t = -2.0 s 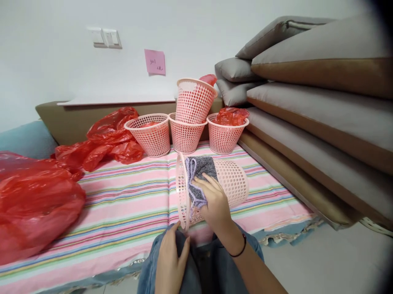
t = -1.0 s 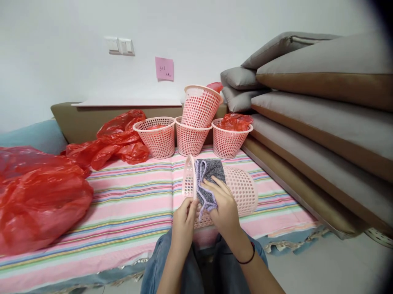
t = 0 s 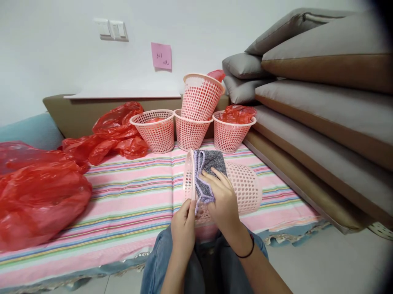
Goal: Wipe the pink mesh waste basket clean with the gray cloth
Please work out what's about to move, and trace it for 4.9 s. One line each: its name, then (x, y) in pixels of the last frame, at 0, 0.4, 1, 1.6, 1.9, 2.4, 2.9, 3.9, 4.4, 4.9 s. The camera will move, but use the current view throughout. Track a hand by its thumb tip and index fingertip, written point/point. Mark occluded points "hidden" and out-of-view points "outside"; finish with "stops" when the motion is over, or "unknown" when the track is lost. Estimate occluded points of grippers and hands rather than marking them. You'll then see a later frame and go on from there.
gray cloth with purple trim: (210, 171) (206, 160) (207, 161) (208, 175) (249, 172) (212, 169) (252, 176) (209, 162) (230, 161) (248, 163)
left hand: (195, 201)/(197, 215) (192, 205)/(196, 211) (191, 207)/(197, 216) (187, 196)/(192, 211) (187, 202)/(191, 217) (185, 210)/(191, 223) (184, 210)/(196, 216) (181, 209)/(195, 218) (183, 210)/(197, 214) unknown
right hand: (210, 196)/(198, 176) (207, 180)/(195, 164) (208, 181)/(196, 164) (212, 195)/(199, 178) (247, 188)/(240, 173) (211, 189)/(203, 171) (251, 194)/(244, 176) (213, 180)/(203, 163) (231, 173)/(224, 164) (252, 173)/(247, 172)

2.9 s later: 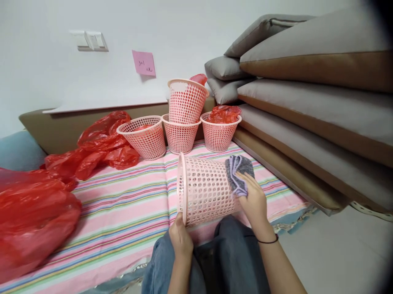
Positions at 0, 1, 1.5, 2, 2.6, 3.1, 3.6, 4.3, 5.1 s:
gray cloth with purple trim: (239, 173) (198, 164) (218, 161) (236, 161) (244, 172) (246, 178) (253, 188) (203, 197) (246, 191)
right hand: (240, 191)/(233, 174) (203, 181)/(191, 166) (221, 173)/(213, 165) (240, 170)/(236, 170) (242, 186)/(236, 173) (247, 195)/(239, 180) (251, 207)/(248, 189) (211, 222)/(194, 203) (234, 208)/(244, 186)

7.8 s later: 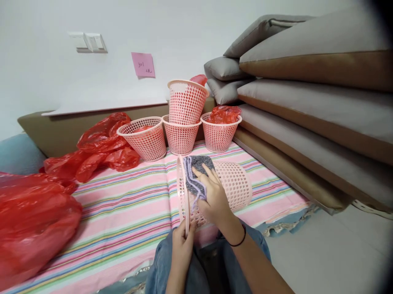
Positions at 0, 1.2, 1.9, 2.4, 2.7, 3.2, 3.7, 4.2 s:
gray cloth with purple trim: (200, 175) (249, 170) (249, 181) (251, 181) (222, 174) (210, 176) (246, 172) (198, 174)
left hand: (196, 220)/(198, 228) (209, 224)/(213, 222) (196, 211)/(197, 210) (195, 219)/(196, 227) stops
right hand: (200, 196)/(193, 169) (253, 180)/(247, 168) (247, 195)/(244, 178) (249, 194)/(248, 176) (218, 191)/(218, 170) (209, 196)/(205, 174) (242, 183)/(242, 169) (196, 193)/(190, 169)

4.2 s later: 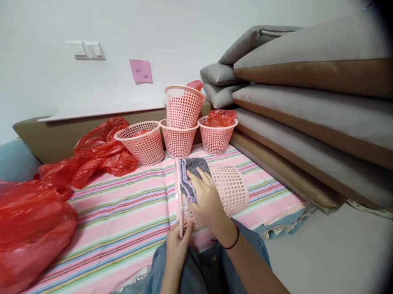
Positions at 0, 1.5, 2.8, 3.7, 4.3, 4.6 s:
gray cloth with purple trim: (195, 177) (196, 182) (198, 185) (226, 181) (244, 184) (213, 190)
left hand: (193, 221)/(195, 229) (194, 222)/(200, 221) (195, 226)/(197, 221) (194, 220)/(186, 237) (196, 221)/(192, 237) (196, 219)/(198, 222)
right hand: (194, 196)/(187, 173) (196, 202)/(187, 180) (198, 206)/(191, 182) (228, 198)/(222, 181) (241, 206)/(237, 182) (212, 216)/(204, 189)

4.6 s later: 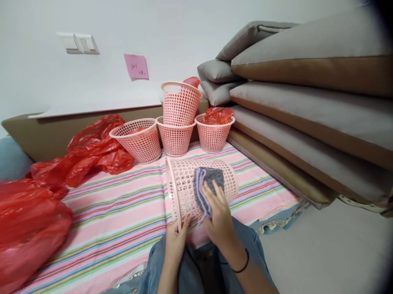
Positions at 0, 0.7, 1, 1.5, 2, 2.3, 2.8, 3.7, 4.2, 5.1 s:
gray cloth with purple trim: (209, 188) (241, 184) (242, 190) (198, 196) (197, 198) (197, 197) (228, 182) (201, 178) (211, 176) (194, 181)
left hand: (192, 216)/(194, 219) (194, 220)/(192, 232) (193, 220)/(192, 231) (192, 221)/(188, 233) (192, 221)/(192, 230) (192, 221)/(190, 233) (193, 220)/(192, 233) (193, 219)/(194, 228) (192, 219)/(194, 229) (193, 219)/(197, 222)
right hand: (208, 213)/(200, 187) (241, 205)/(237, 183) (236, 209)/(236, 188) (195, 224)/(185, 199) (194, 222)/(184, 196) (193, 219)/(187, 189) (226, 197)/(223, 177) (202, 200)/(190, 177) (215, 193)/(207, 176) (196, 207)/(185, 181)

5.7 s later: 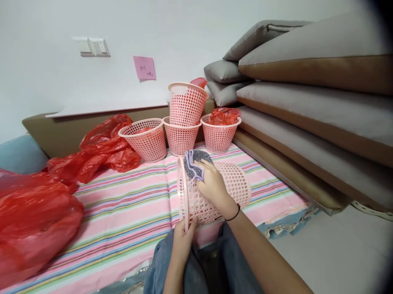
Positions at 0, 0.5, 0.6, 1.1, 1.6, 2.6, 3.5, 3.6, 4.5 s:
gray cloth with purple trim: (198, 164) (222, 162) (226, 162) (238, 163) (245, 171) hidden (222, 183) (214, 182) (248, 177)
left hand: (198, 216)/(197, 229) (199, 218)/(200, 226) (200, 218)/(201, 226) (202, 224)/(202, 212) (203, 179)/(197, 174) (192, 218)/(189, 231) (192, 217)/(187, 233) (191, 217)/(188, 233) (194, 221)/(195, 211)
right hand: (197, 180)/(190, 164) (226, 174)/(219, 162) (229, 173)/(223, 162) (239, 172)/(235, 165) (242, 185)/(239, 170) unknown

